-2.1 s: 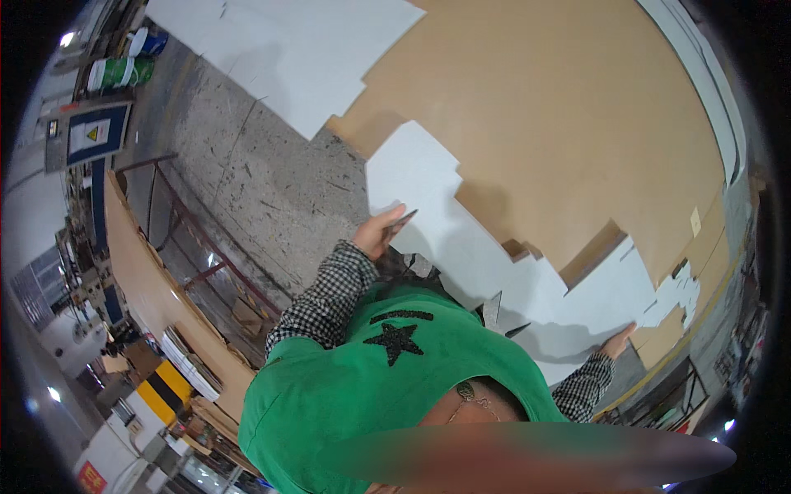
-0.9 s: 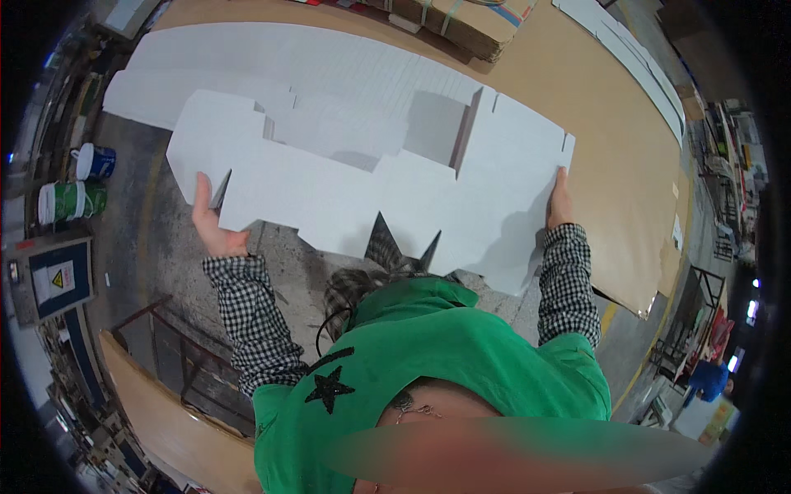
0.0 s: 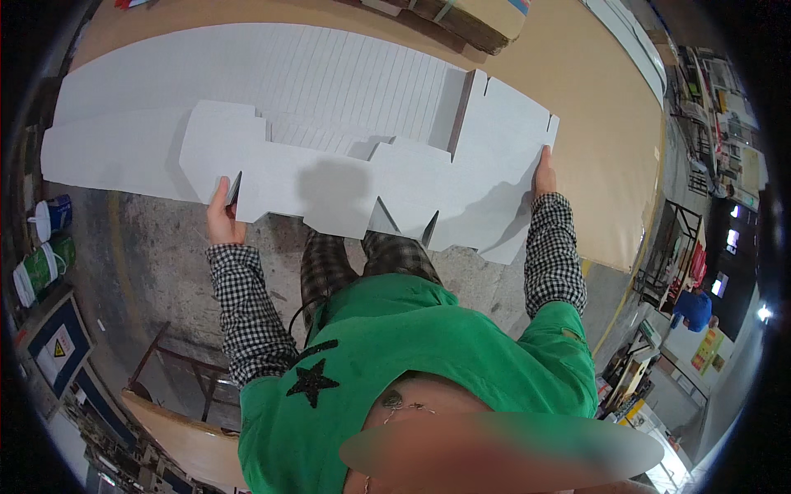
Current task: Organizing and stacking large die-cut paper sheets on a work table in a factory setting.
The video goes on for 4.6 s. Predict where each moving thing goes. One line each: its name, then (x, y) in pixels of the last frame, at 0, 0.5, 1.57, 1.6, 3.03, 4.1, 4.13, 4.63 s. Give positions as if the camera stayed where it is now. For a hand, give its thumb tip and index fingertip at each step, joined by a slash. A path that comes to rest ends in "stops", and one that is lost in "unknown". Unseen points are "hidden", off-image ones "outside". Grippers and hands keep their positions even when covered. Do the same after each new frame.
stack of white die-cut paper sheets: (365, 185) (362, 188) (353, 170) (352, 169) (351, 163) (329, 165) (331, 165) (341, 163)
left hand: (220, 178)/(232, 171) (220, 184)/(226, 180) (242, 163)/(238, 161) (240, 166)/(236, 160) (253, 159)/(247, 160) (246, 160)/(238, 168) (245, 162)/(237, 167) (262, 183)/(252, 175)
right hand: (547, 146)/(535, 163) (534, 127)/(526, 123) (418, 112)/(425, 105) (417, 112)/(425, 105) (406, 119)/(412, 105) (391, 117)/(395, 109) (393, 115)/(395, 108) (377, 112)/(394, 119)

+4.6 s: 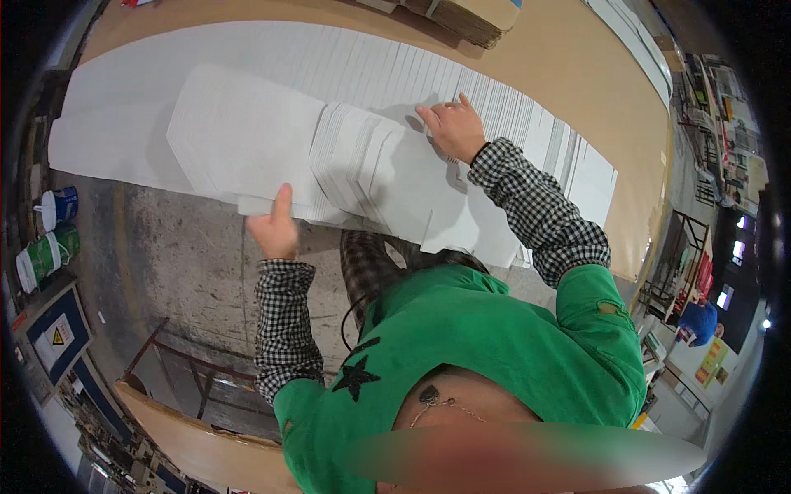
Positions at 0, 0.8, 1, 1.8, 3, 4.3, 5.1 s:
stack of white die-cut paper sheets: (377, 167) (387, 165) (373, 170) (368, 173) (354, 181) (292, 153) (351, 177)
left hand: (284, 187)/(270, 175) (279, 173)/(257, 172) (253, 170)/(247, 172) (240, 172)/(241, 175) (228, 171)/(219, 170) (268, 174)/(269, 168) (216, 170)/(217, 175)
right hand: (421, 111)/(436, 119) (401, 110)/(417, 111) (439, 80)/(445, 78) (490, 91)/(508, 76) (499, 95)/(507, 80) (245, 46)/(240, 52) (510, 104)/(525, 90)

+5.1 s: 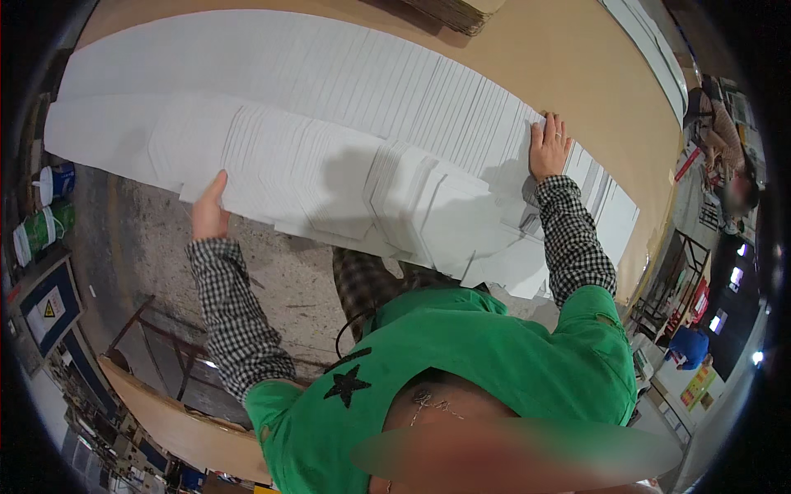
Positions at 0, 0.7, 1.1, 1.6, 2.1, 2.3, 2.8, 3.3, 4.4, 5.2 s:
stack of white die-cut paper sheets: (365, 188) (361, 189) (357, 188) (362, 184) (333, 168) (293, 155) (252, 140) (252, 141) (255, 140) (265, 146)
left hand: (220, 170)/(220, 173) (218, 170)/(216, 170) (216, 170)/(212, 170) (214, 166)/(217, 173) (242, 164)/(246, 166) (255, 174)/(255, 166) (200, 156)/(213, 151) (198, 152)/(206, 153) (206, 139)/(203, 150) (206, 139)/(203, 158)

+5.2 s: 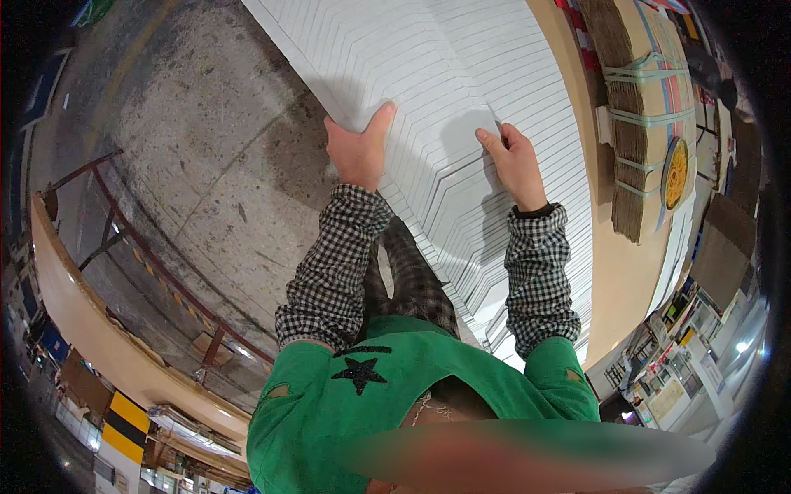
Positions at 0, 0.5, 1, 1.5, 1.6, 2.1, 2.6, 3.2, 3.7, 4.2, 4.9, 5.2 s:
stack of white die-cut paper sheets: (439, 173) (431, 178) (438, 183) (447, 182) (448, 184) (450, 187) (451, 192) (454, 199) (459, 203) (463, 212) stops
left hand: (391, 107)/(347, 105) (373, 116)/(343, 109) (389, 143)/(375, 136) (399, 153)/(381, 143) (399, 153)/(381, 144) (403, 151)/(386, 140) (404, 149)/(376, 140) (416, 162)/(389, 151) (420, 161)/(380, 148) (428, 178)/(384, 167) (429, 184)/(395, 172) (428, 181)/(397, 166)
right hand: (479, 134)/(489, 146) (482, 127)/(491, 135) (488, 157)/(499, 154) (491, 161)/(496, 170) (489, 162)/(496, 172) (492, 159)/(502, 172) (496, 166)/(503, 176) (500, 181)/(513, 192) (502, 186)/(514, 197) (507, 198)/(516, 204) stops

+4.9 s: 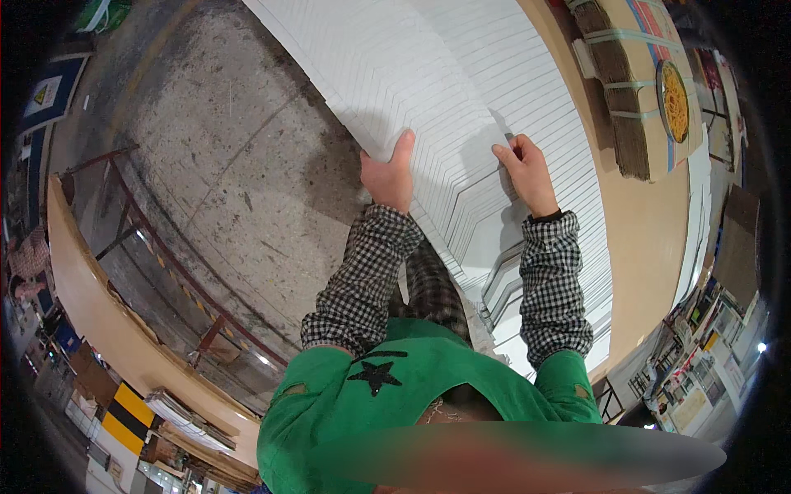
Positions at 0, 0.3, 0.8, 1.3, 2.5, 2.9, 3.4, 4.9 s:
stack of white die-cut paper sheets: (451, 170) (449, 169) (453, 169) (453, 176) (457, 181) (459, 179) (472, 187) (472, 197)
left hand: (408, 134)/(379, 131) (405, 128)/(379, 125) (408, 130)/(374, 126) (413, 130)/(364, 129) (415, 141)/(378, 132) (418, 150)/(370, 148) (429, 158)/(391, 156) (436, 156)/(376, 156)
right hand: (496, 146)/(507, 155) (494, 142)/(504, 152) (496, 143)/(507, 154) (498, 153)/(511, 166) (497, 153)/(512, 167) (503, 161)/(516, 171) (513, 173)/(527, 182) (514, 178)/(528, 190)

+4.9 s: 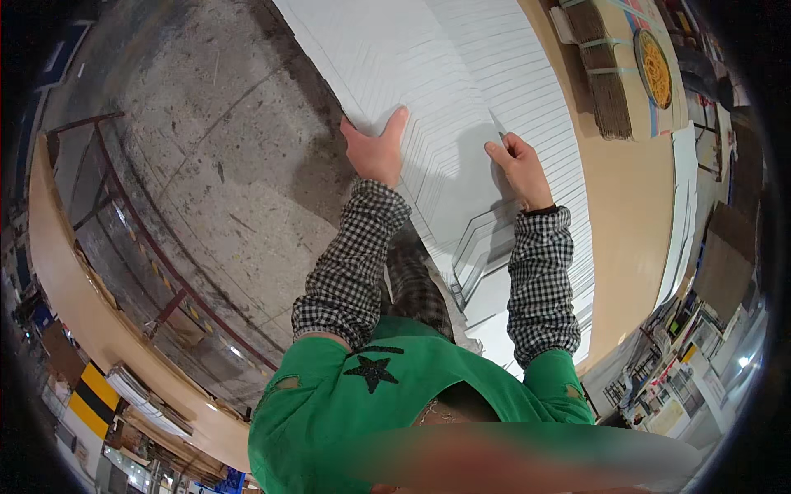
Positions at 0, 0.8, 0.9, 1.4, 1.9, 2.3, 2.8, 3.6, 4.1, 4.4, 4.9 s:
stack of white die-cut paper sheets: (442, 161) (448, 172) (448, 173) (450, 177) (452, 181) (453, 181) (456, 183) (461, 191) (456, 188) (459, 189) (462, 195)
left hand: (406, 112)/(346, 116) (411, 131)/(358, 129) (409, 131)/(356, 132) (415, 131)/(354, 135) (416, 138)/(351, 131) (416, 136)/(356, 137) (420, 148)/(356, 145) (427, 156)/(357, 144) (424, 150)/(359, 142) (428, 154)/(360, 142) (429, 170)/(373, 163)
right hand: (489, 145)/(503, 159) (491, 162)/(498, 168) (490, 162)/(498, 168) (494, 164)/(507, 175) (497, 171)/(510, 182) (497, 173)/(517, 185) (504, 171)/(514, 185) (502, 181)/(516, 194) (501, 184)/(517, 195) (502, 183)/(515, 193) (502, 191)/(518, 202)

